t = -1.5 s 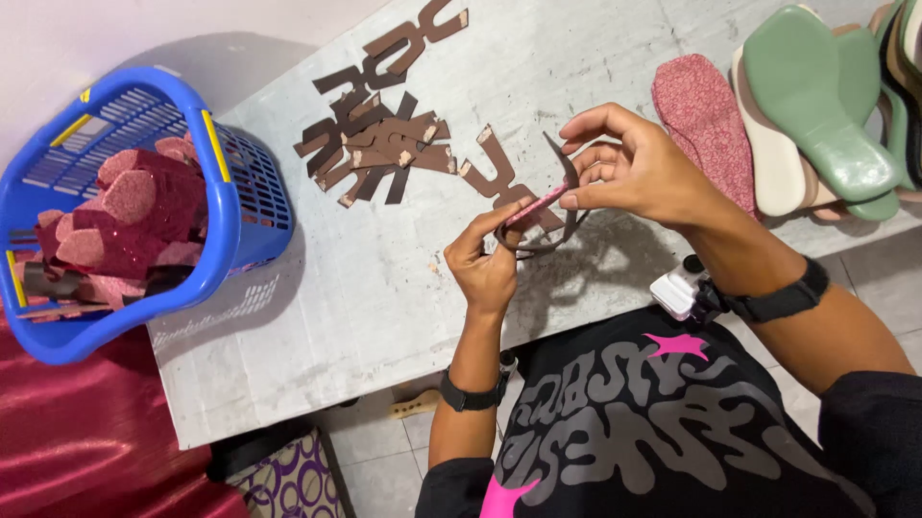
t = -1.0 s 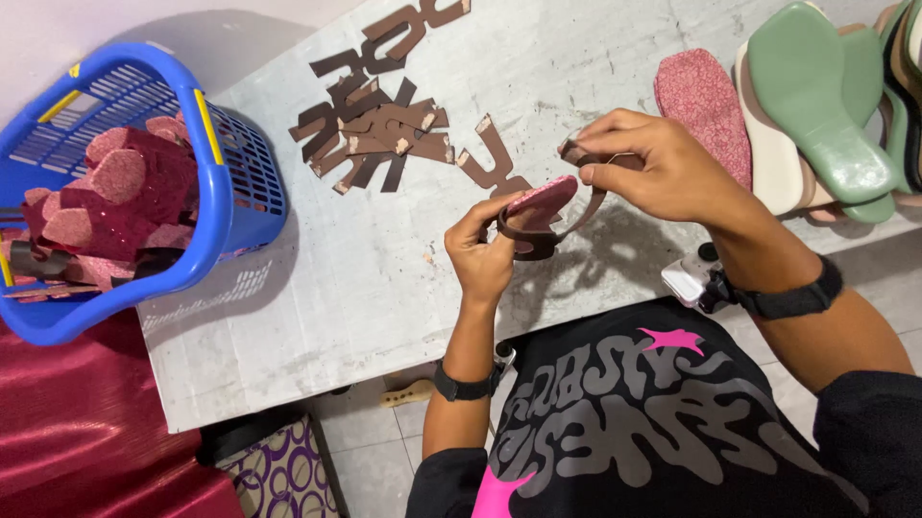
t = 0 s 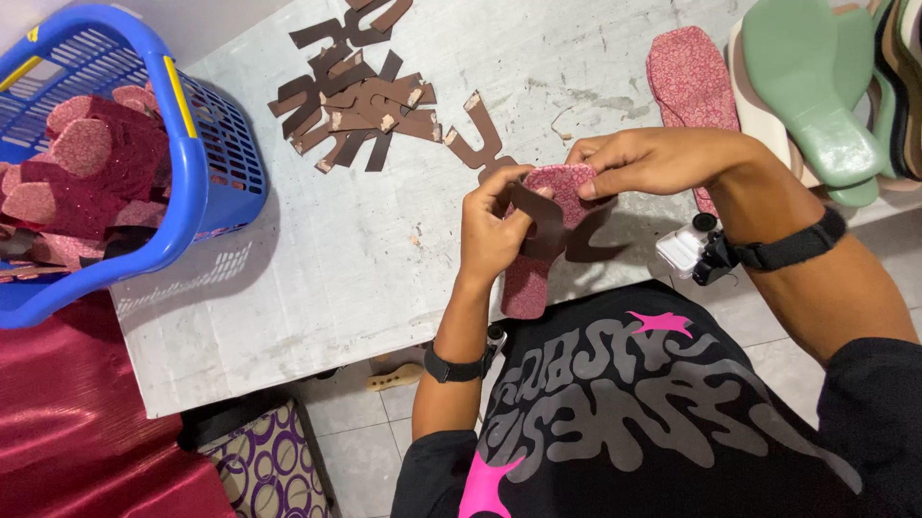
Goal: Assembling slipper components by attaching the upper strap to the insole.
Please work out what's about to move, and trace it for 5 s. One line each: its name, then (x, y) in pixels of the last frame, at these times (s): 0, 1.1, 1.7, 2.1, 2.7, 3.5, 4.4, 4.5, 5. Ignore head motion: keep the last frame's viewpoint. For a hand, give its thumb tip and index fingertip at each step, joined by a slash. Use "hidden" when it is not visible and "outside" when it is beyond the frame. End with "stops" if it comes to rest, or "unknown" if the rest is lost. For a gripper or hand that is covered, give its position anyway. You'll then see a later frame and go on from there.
pink speckled insole: (542, 242) (524, 274) (521, 291) (506, 293) (400, 278) (351, 293) (388, 301) (390, 294) (405, 298)
dark brown H-shaped strap: (559, 235) (557, 237) (547, 257) (533, 263) (418, 258) (363, 267) (401, 275) (404, 268) (413, 269)
left hand: (546, 192)/(541, 176) (535, 211)/(537, 213) (526, 236)/(529, 233) (476, 250)/(481, 232) (371, 281)/(351, 260) (314, 281)/(310, 266) (375, 280)/(383, 278) (378, 280)/(382, 276) (381, 298)/(390, 274)
right hand: (585, 196)/(580, 209) (568, 212)/(569, 211) (558, 237)/(543, 227) (543, 245)/(529, 238) (441, 237)/(430, 228) (387, 248)/(383, 240) (413, 258)/(411, 252) (415, 253)/(413, 248) (417, 244)/(414, 242)

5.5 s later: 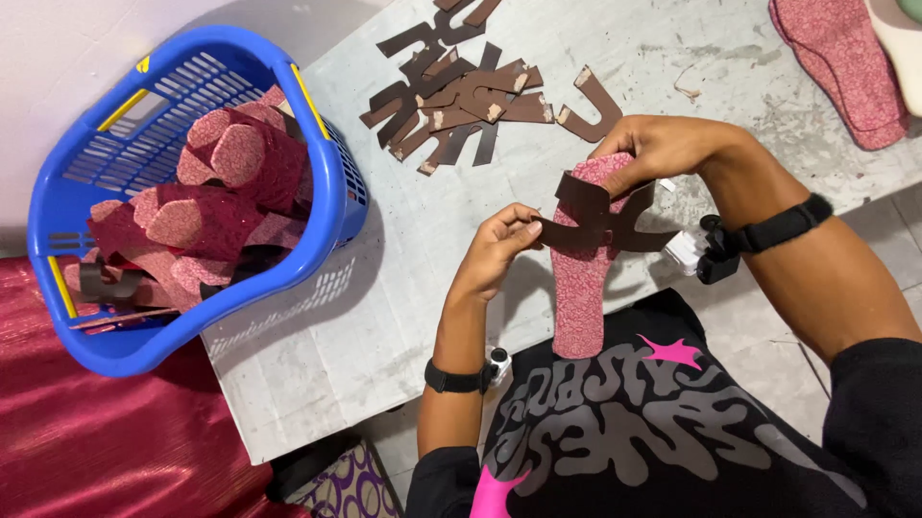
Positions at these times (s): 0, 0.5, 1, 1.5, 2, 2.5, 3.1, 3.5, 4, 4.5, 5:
pink speckled insole: (583, 256) (578, 261) (581, 260) (578, 250) (601, 259) (598, 265) (584, 274) (573, 278) (572, 279) (547, 268) (599, 221)
dark brown H-shaped strap: (605, 224) (593, 221) (592, 219) (586, 224) (605, 240) (596, 243) (579, 256) (569, 256) (568, 256) (514, 230) (573, 207)
left hand: (540, 229)/(544, 225) (544, 229)/(547, 212) (555, 250)/(557, 227) (561, 250)/(567, 235) (567, 271)/(579, 254) (552, 222)/(572, 242) (550, 207)/(555, 239) (554, 225)/(557, 242) (553, 217)/(560, 240) (493, 203)/(498, 216) (541, 182)/(558, 183)
right hand: (603, 200)/(592, 200) (591, 196)/(578, 197) (594, 198)/(584, 195) (589, 202)/(583, 198) (605, 216)/(602, 214) (596, 225)/(593, 219) (574, 240)/(571, 235) (564, 239)/(565, 216) (566, 235)/(563, 195) (595, 226)/(598, 197) (614, 207)/(619, 157)

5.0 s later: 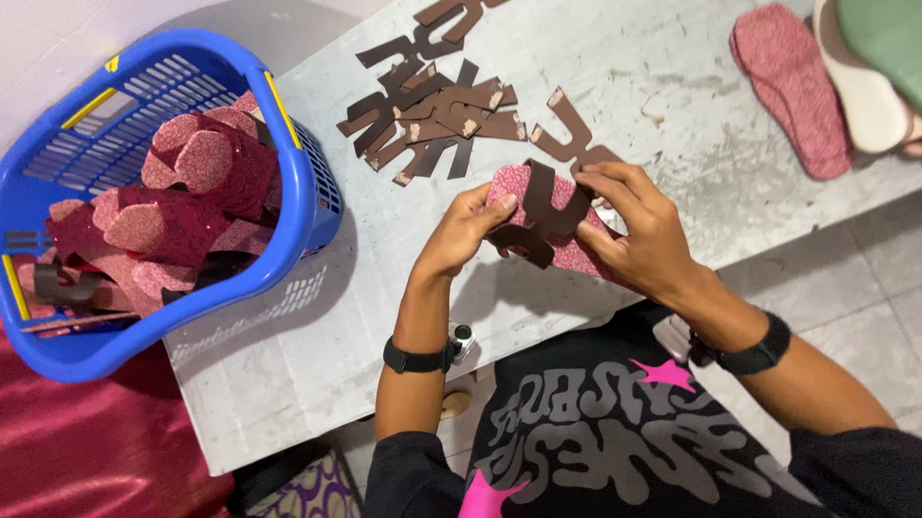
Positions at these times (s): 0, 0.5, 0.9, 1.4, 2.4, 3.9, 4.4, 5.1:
pink speckled insole: (565, 237) (690, 210) (756, 191) (819, 189) (776, 195) (785, 193) (784, 189) (790, 196)
dark brown H-shaped strap: (540, 223) (648, 198) (714, 184) (768, 187) (726, 205) (727, 201) (717, 202) (731, 201)
left hand: (511, 198)/(529, 200) (619, 173)/(629, 170) (693, 158)/(693, 157) (740, 181)/(742, 159) (695, 196)/(700, 190) (695, 194)/(700, 183) (690, 194)/(695, 184) (706, 191)/(706, 186)
right hand: (578, 225)/(582, 178) (693, 182)/(687, 149) (747, 159)/(731, 152) (804, 158)/(791, 155) (761, 175)/(772, 170) (766, 172)/(746, 158) (784, 157)/(778, 109) (774, 162)/(758, 158)

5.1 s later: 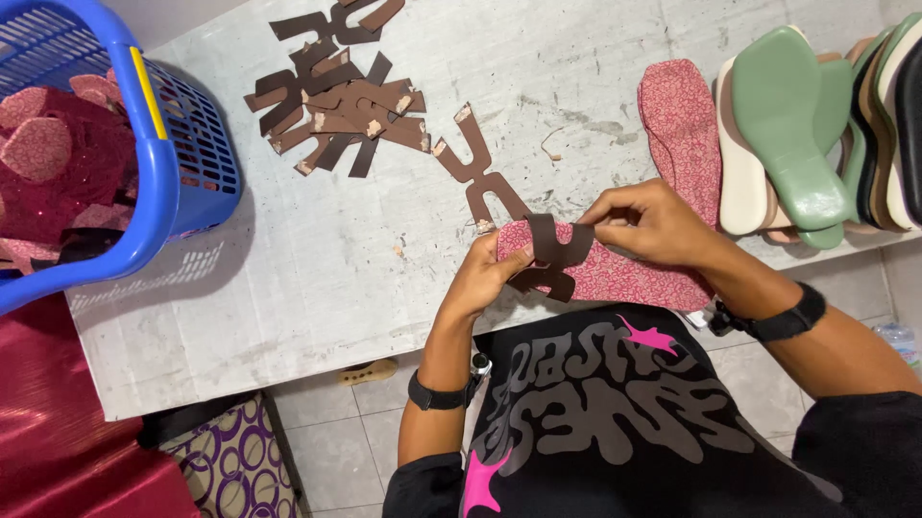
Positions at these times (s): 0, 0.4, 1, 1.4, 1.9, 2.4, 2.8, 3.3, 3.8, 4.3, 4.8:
pink speckled insole: (602, 269) (602, 271) (603, 272) (598, 280) (578, 282) (565, 282) (591, 285) (599, 295) (586, 301) (582, 310) (572, 314)
dark brown H-shaped strap: (553, 262) (555, 263) (556, 259) (561, 269) (544, 272) (529, 278) (546, 274) (555, 290) (549, 297) (549, 305) (548, 311)
left hand: (533, 248)/(539, 241) (533, 248)/(542, 240) (537, 245)/(545, 237) (541, 256)/(549, 242) (522, 266)/(531, 250) (510, 271)/(520, 265) (528, 264)/(538, 257) (538, 275)/(545, 272) (534, 282)/(543, 278) (531, 296)/(538, 291) (519, 309)/(520, 292)
right hand: (595, 233)/(583, 225) (602, 237)/(587, 230) (584, 259)/(567, 234) (584, 261)/(574, 251) (566, 258)/(555, 260) (548, 261)/(549, 264) (572, 274)/(572, 268) (580, 290)/(581, 287) (565, 285)/(567, 276) (564, 291)/(567, 291) (559, 297)/(550, 293)

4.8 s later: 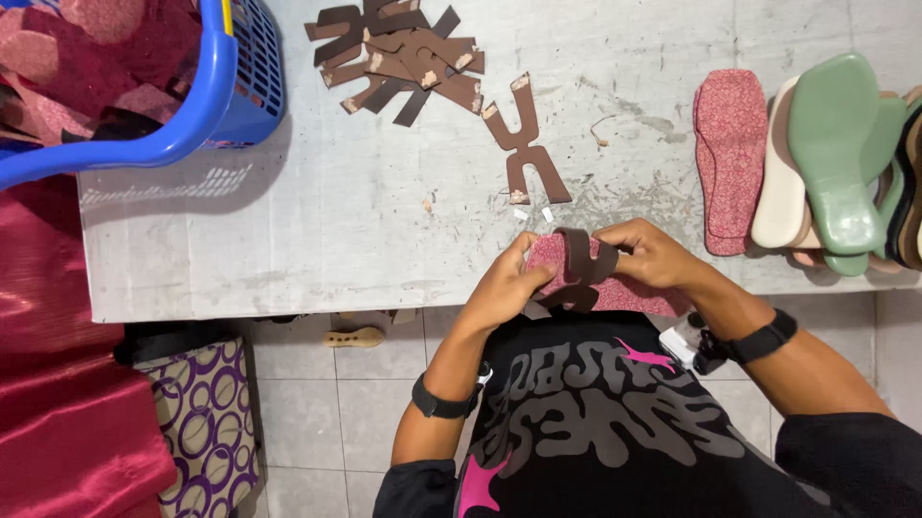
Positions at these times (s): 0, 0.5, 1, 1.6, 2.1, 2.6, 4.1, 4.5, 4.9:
pink speckled insole: (605, 283) (614, 282) (613, 279) (613, 265) (616, 269) (609, 265) (26, 278) outside outside
dark brown H-shaped strap: (581, 276) (581, 268) (585, 267) (586, 254) (585, 253) (578, 248) (8, 269) outside outside
left hand: (555, 266)/(558, 252) (560, 249)/(566, 230) (560, 250)/(570, 233) (554, 244)/(562, 236) (554, 240)/(564, 228) (546, 235)/(556, 223) outside outside outside
right hand: (594, 265)/(583, 263) (601, 261)/(593, 259) (607, 258)/(606, 265) (608, 247)/(599, 239) (608, 246)/(609, 246) (601, 238)/(602, 242) outside/(15, 253) outside outside

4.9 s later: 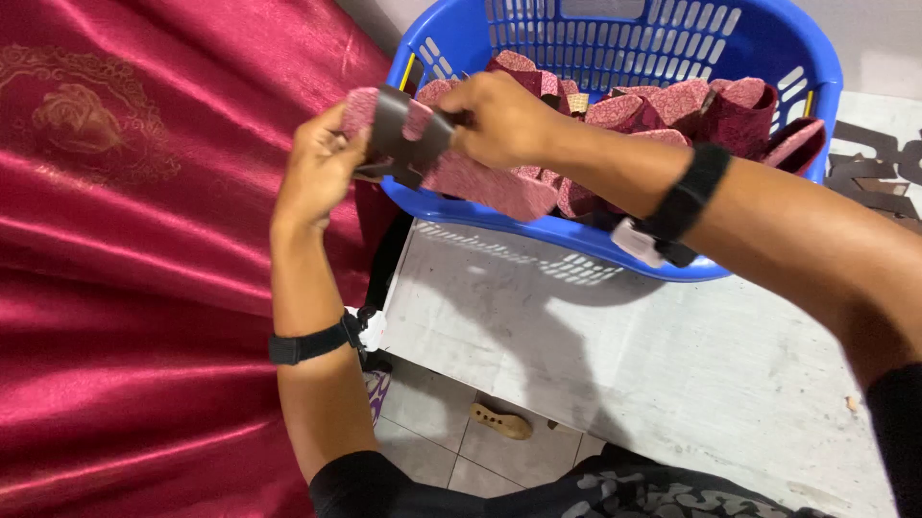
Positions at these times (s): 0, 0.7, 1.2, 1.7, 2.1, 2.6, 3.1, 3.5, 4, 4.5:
pink speckled insole: (449, 161) (414, 129) (426, 130) (426, 127) (429, 123) (427, 115) (436, 139) stops
dark brown H-shaped strap: (402, 144) (378, 102) (391, 107) (392, 103) (396, 102) (397, 93) (409, 113) (403, 113) stops
left hand: (378, 130)/(387, 106) (362, 102)/(372, 81) (371, 105)/(381, 86) (374, 101)/(383, 85) (377, 102)/(385, 85) (373, 94)/(383, 77) (382, 103)/(392, 98) (380, 96)/(374, 92) (385, 101)/(365, 88) (388, 120)/(364, 97)
right hand: (455, 140)/(447, 135) (412, 107)/(405, 106) (422, 111)/(417, 112) (422, 85)/(435, 100) (414, 75)/(435, 95) (412, 67)/(424, 79) (430, 98)/(433, 102) (437, 96)/(441, 105) (430, 89)/(439, 95) (435, 94)/(441, 107)

